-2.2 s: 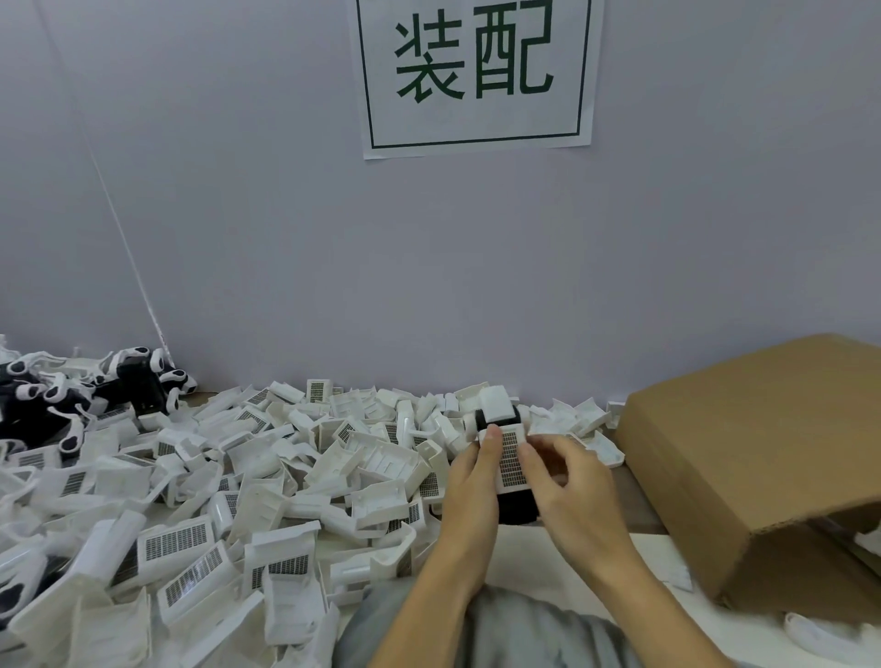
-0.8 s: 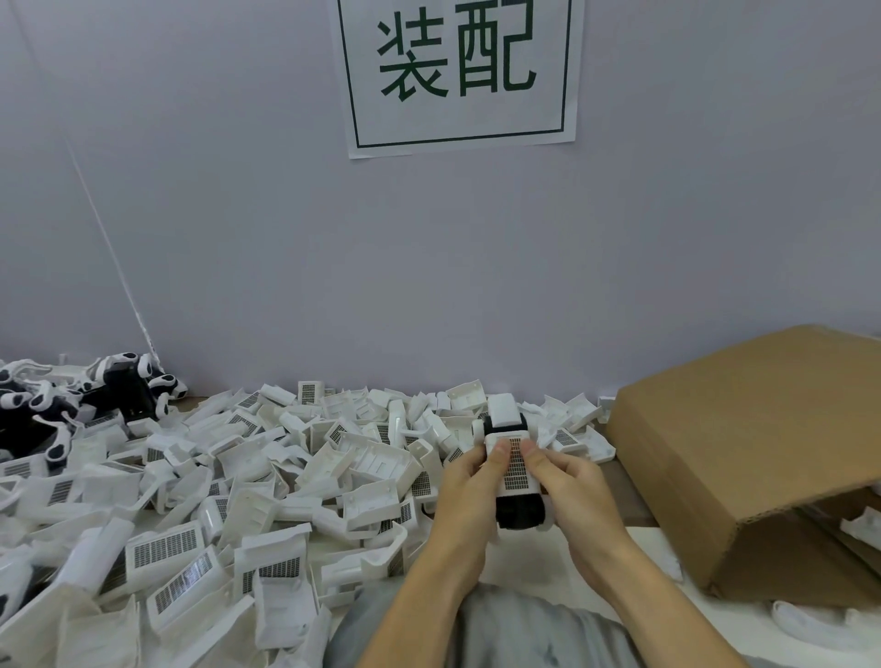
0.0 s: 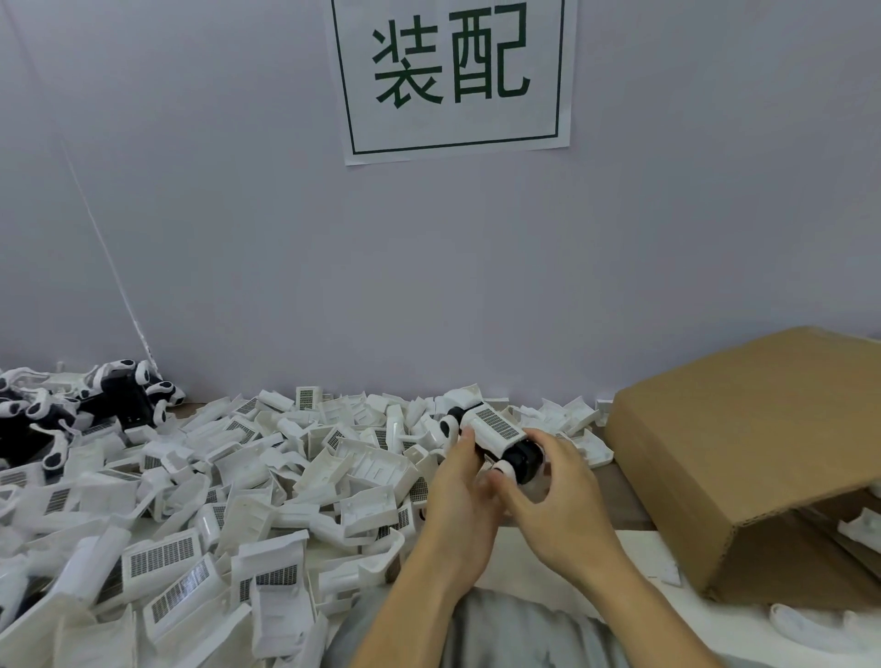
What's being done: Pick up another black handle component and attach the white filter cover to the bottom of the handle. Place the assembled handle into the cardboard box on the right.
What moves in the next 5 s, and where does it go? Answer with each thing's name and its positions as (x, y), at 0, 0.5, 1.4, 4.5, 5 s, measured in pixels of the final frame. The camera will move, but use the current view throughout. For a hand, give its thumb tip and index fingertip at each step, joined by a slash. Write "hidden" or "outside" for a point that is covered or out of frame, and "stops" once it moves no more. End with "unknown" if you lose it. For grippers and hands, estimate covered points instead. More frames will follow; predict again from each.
black handle body with white legs: (496, 441) (535, 430) (513, 430) hidden hidden
white filter cover with grid: (493, 428) (547, 414) (514, 419) hidden hidden
left hand: (474, 424)/(514, 421) (461, 419)/(457, 403) (481, 433)/(468, 420) unknown
right hand: (490, 468)/(511, 428) (581, 439)/(564, 425) (532, 449)/(541, 422) unknown

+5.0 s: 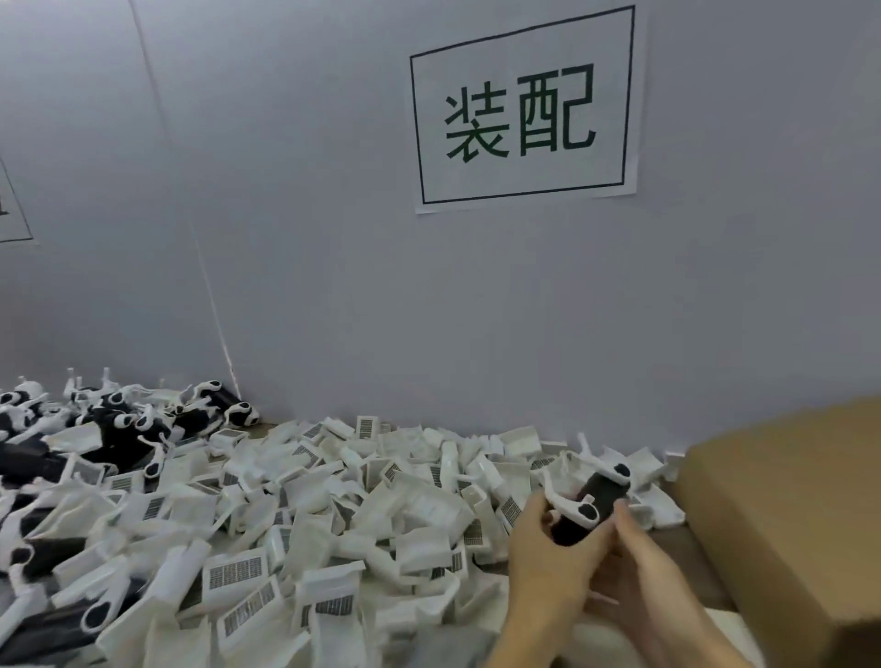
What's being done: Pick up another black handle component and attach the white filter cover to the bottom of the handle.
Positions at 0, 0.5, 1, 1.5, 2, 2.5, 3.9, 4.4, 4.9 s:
black handle body with white legs: (589, 504) (594, 496) (552, 503) (558, 500) (612, 531) (606, 524) (560, 502) (566, 508) (567, 509)
left hand: (616, 527)/(592, 517) (594, 497)/(607, 507) (549, 483)/(565, 490) (569, 507)/(569, 491) (585, 561)/(636, 560) (591, 553)/(594, 530) (538, 488)/(565, 487) (545, 493)/(574, 490) (544, 497)/(570, 494)
right hand: (604, 498)/(554, 524) (560, 533)/(598, 497) (545, 552)/(557, 523) (544, 553)/(567, 495) (576, 524)/(604, 485) (586, 506)/(619, 471) (562, 550)/(559, 488) (570, 545)/(554, 507) (573, 564)/(554, 512)

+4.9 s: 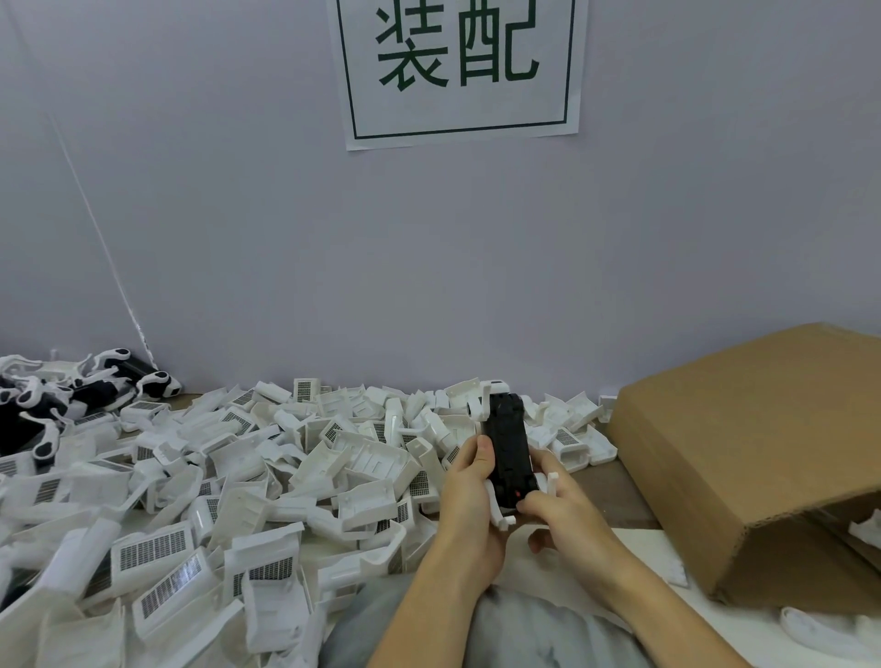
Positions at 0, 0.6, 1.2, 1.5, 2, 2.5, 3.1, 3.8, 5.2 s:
black handle body with white legs: (511, 450) (513, 449) (511, 452) (512, 452) (500, 453) (497, 450) (521, 438) (493, 452) (527, 469)
left hand: (488, 440)/(513, 436) (492, 438)/(517, 432) (491, 444)/(514, 436) (493, 443)/(516, 438) (484, 458)/(504, 444) (512, 447)/(509, 446) (490, 428)/(520, 448) (471, 437)/(502, 437) (511, 431)/(547, 443)
right hand: (516, 501)/(498, 454) (515, 490)/(500, 453) (510, 499)/(499, 459) (517, 504)/(499, 457) (519, 485)/(504, 455) (518, 463)/(508, 446) (548, 448)/(521, 452) (578, 444)/(560, 436) (553, 436)/(542, 416)

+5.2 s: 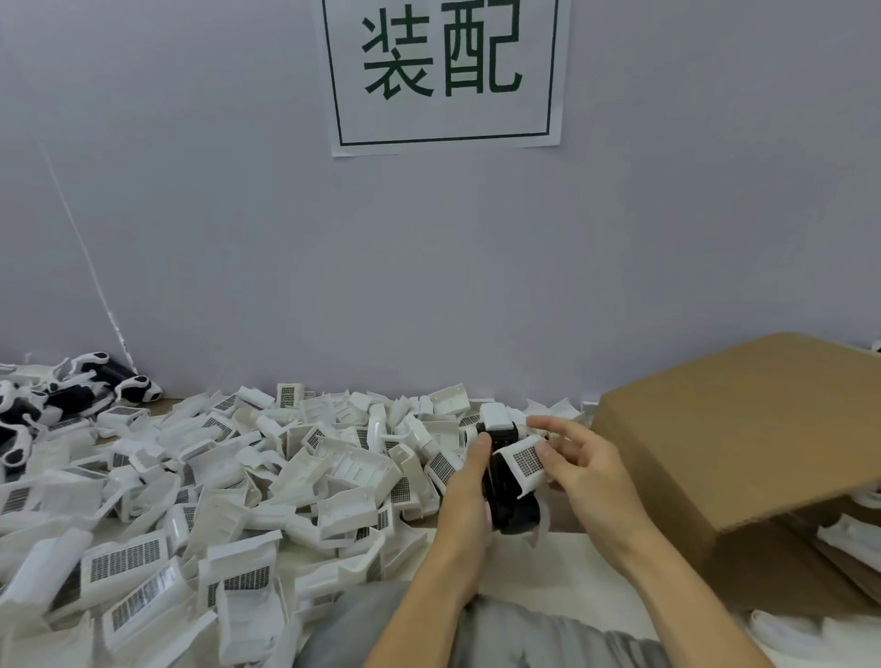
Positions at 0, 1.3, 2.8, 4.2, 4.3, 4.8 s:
white filter cover with grid: (524, 463) (525, 441) (516, 468) (506, 467) (505, 467) (504, 454)
left hand: (492, 438)/(527, 449) (488, 450)/(513, 444) (515, 444)/(529, 434) (492, 442)/(521, 457) (491, 443)/(520, 457) (498, 458)/(521, 455)
right hand: (533, 443)/(522, 422) (511, 440)/(529, 402) (518, 432)/(488, 440) (505, 450)/(488, 448) (504, 449)/(488, 449) (507, 458)/(492, 446)

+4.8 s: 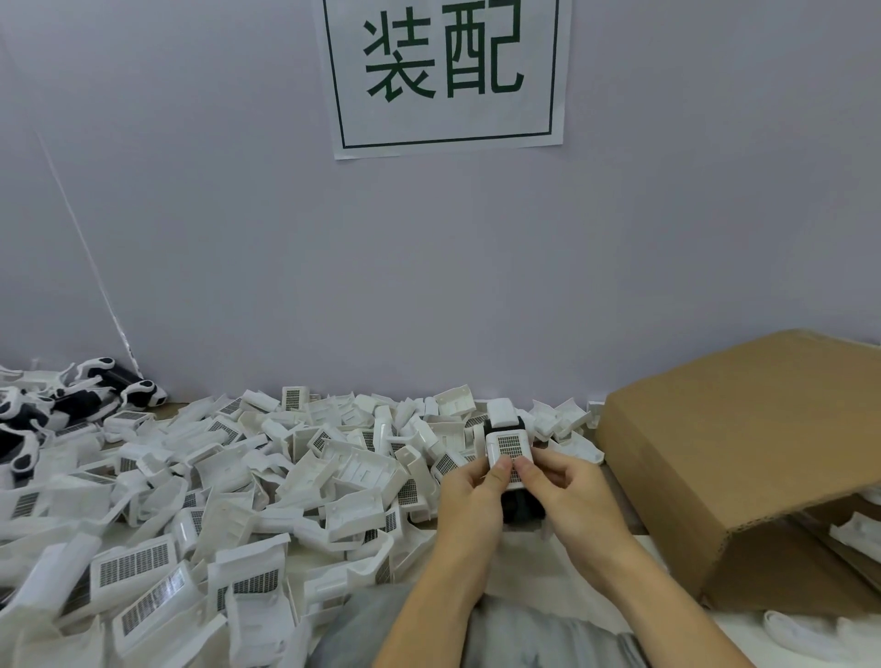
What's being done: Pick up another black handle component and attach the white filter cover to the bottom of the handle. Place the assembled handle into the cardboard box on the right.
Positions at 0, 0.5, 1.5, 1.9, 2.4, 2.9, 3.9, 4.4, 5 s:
black handle body with white legs: (512, 463) (508, 450) (530, 464) (517, 458) (526, 454) (523, 439) (531, 459) (544, 475) hidden
white filter cover with grid: (511, 455) (507, 442) (510, 470) (512, 482) hidden hidden hidden hidden hidden
left hand: (505, 458)/(528, 456) (480, 431)/(520, 436) (471, 434)/(489, 430) (457, 435)/(468, 453) (493, 435)/(479, 430) (463, 435)/(471, 432) (484, 428)/(486, 429) (517, 459)/(513, 453) (513, 476)/(525, 483)
right hand: (514, 459)/(499, 446) (485, 475)/(510, 428) (561, 429)/(519, 449) (565, 445)/(542, 450) (557, 473)/(540, 461) (572, 479)/(553, 428) (532, 468)/(524, 461) (552, 477)/(527, 489) (858, 310)/(839, 302)

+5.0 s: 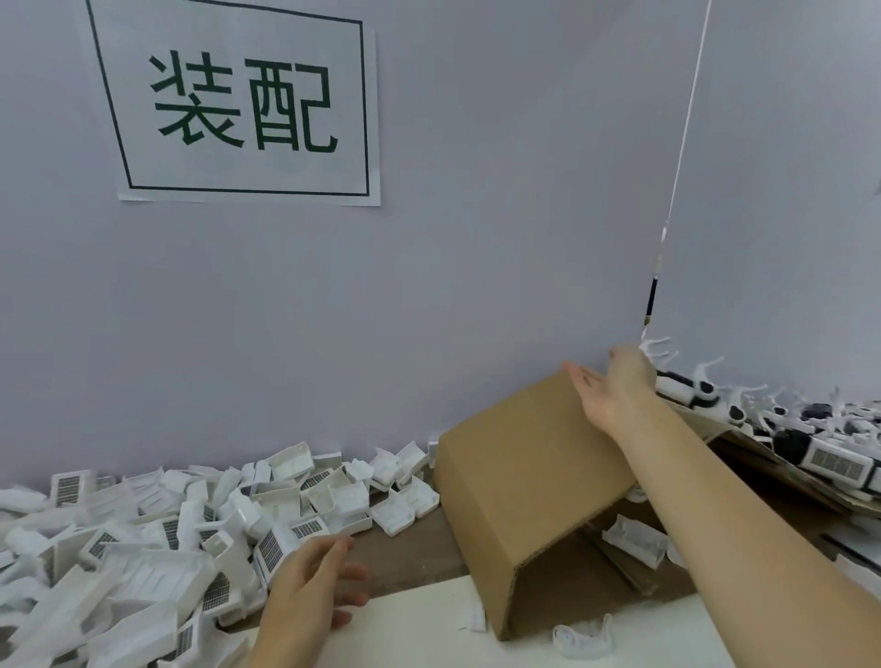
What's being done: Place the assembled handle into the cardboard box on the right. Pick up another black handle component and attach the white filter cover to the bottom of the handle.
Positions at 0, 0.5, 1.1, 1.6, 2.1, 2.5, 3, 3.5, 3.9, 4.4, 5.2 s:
black handle body with white legs: hidden outside outside hidden hidden hidden (130, 482) (289, 530) (399, 530) (372, 519) (311, 529)
left hand: (341, 543)/(354, 548) (288, 553)/(297, 538) unknown
right hand: (603, 356)/(594, 348) (387, 543)/(364, 538) unknown

